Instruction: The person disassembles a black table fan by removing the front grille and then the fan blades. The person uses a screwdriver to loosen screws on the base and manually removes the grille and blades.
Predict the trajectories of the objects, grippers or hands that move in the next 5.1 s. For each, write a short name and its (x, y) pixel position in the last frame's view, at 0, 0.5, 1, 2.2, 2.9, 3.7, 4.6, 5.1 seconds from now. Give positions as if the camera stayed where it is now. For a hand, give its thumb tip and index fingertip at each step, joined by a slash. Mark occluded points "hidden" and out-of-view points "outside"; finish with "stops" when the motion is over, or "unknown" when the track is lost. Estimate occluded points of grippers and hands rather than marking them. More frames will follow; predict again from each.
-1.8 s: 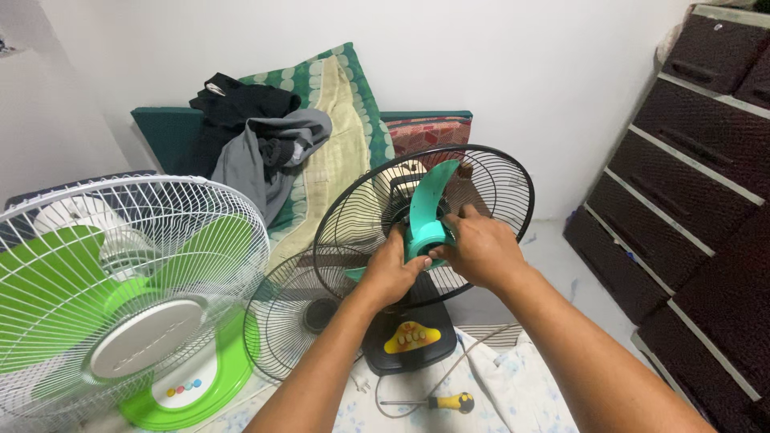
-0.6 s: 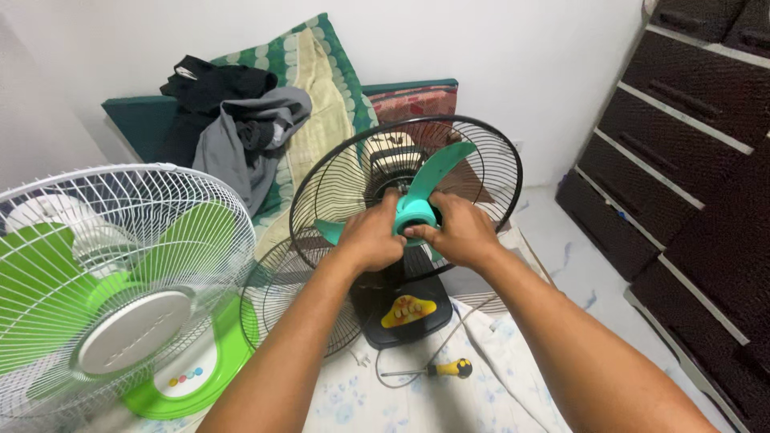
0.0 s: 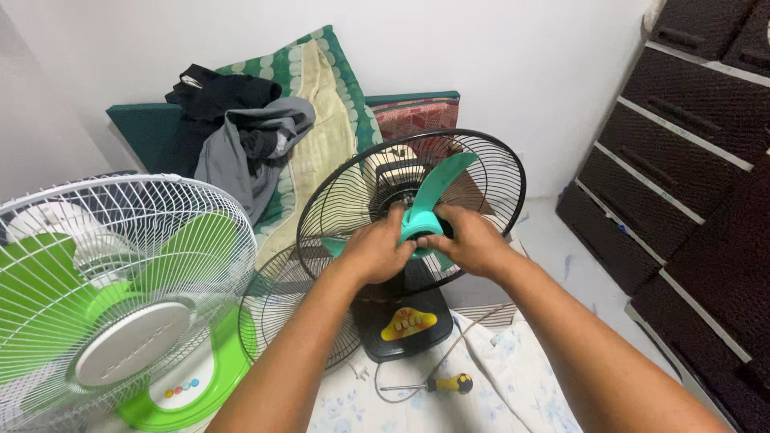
left hand: (411, 246)/(398, 205) (413, 244)/(399, 208) (424, 228)/(400, 204) (434, 234)/(407, 205) (423, 266)/(409, 206) (417, 246)/(406, 208) (424, 245)/(405, 200) (430, 247)/(412, 205)
right hand: (422, 245)/(431, 226) (419, 245)/(432, 219) (418, 239)/(433, 220) (432, 235)/(441, 215) (426, 251)/(441, 224) (426, 261)/(432, 232) (411, 353)/(410, 324) (350, 343)/(353, 330)

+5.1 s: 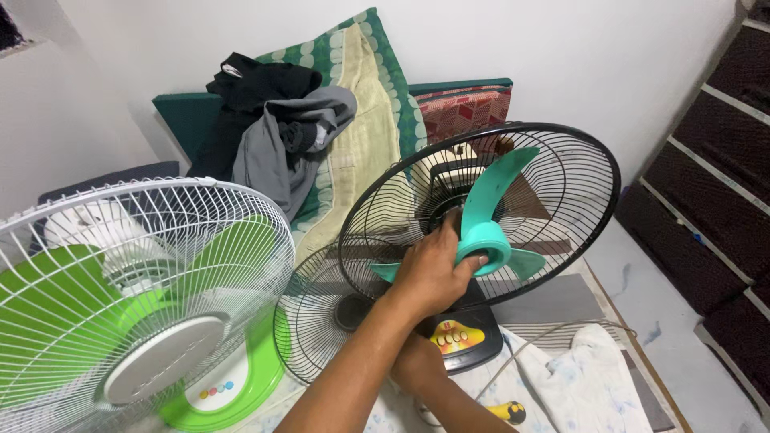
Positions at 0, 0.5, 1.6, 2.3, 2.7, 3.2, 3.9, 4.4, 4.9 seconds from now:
teal three-blade fan propeller: (484, 245) (484, 241) (459, 234) (467, 241) (474, 225) (473, 228) (460, 232) (460, 237) (466, 232)
black table fan with rear grille: (469, 286) (469, 285) (455, 276) (460, 283) (456, 277) stops
left hand: (483, 259)/(463, 210) (483, 256)/(465, 212) (463, 261)/(456, 220) (468, 268)/(457, 230) (439, 233)/(454, 201) (450, 227)/(474, 200) (446, 211)/(474, 173) (454, 208)/(486, 173) (450, 211)/(478, 189)
right hand: (384, 349)/(387, 334) (494, 306)/(498, 299) (465, 250)/(474, 216) (477, 261)/(479, 217) (447, 241)/(498, 199) (445, 250)/(481, 210) (439, 249)/(474, 211) (439, 255)/(476, 218) (462, 252)/(481, 219)

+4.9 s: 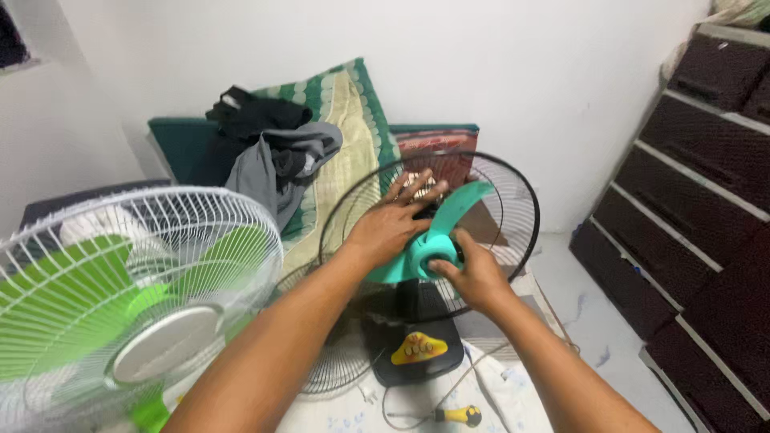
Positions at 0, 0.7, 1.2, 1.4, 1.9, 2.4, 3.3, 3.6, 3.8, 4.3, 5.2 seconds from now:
teal three-blade fan propeller: (432, 251) (434, 254) (429, 255) (429, 255) (434, 256) (430, 257) (423, 260) stops
left hand: (419, 233)/(443, 215) (437, 275)/(424, 238) (435, 278)/(421, 240) (433, 280)/(421, 241) (430, 271)/(421, 245) (436, 280)/(421, 244) (429, 208)/(435, 182) (416, 212)/(432, 199) (396, 243)/(430, 225) (413, 244)/(454, 229) (412, 238)/(451, 224)
right hand: (428, 268)/(445, 241) (438, 267)/(447, 249) (439, 267)/(444, 244) (439, 270)/(445, 246) (442, 274)/(446, 254) (436, 271)/(443, 252) (428, 271)/(426, 232) (426, 277)/(424, 240) (426, 280)/(422, 245) (432, 274)/(427, 234) (421, 277)/(420, 241)

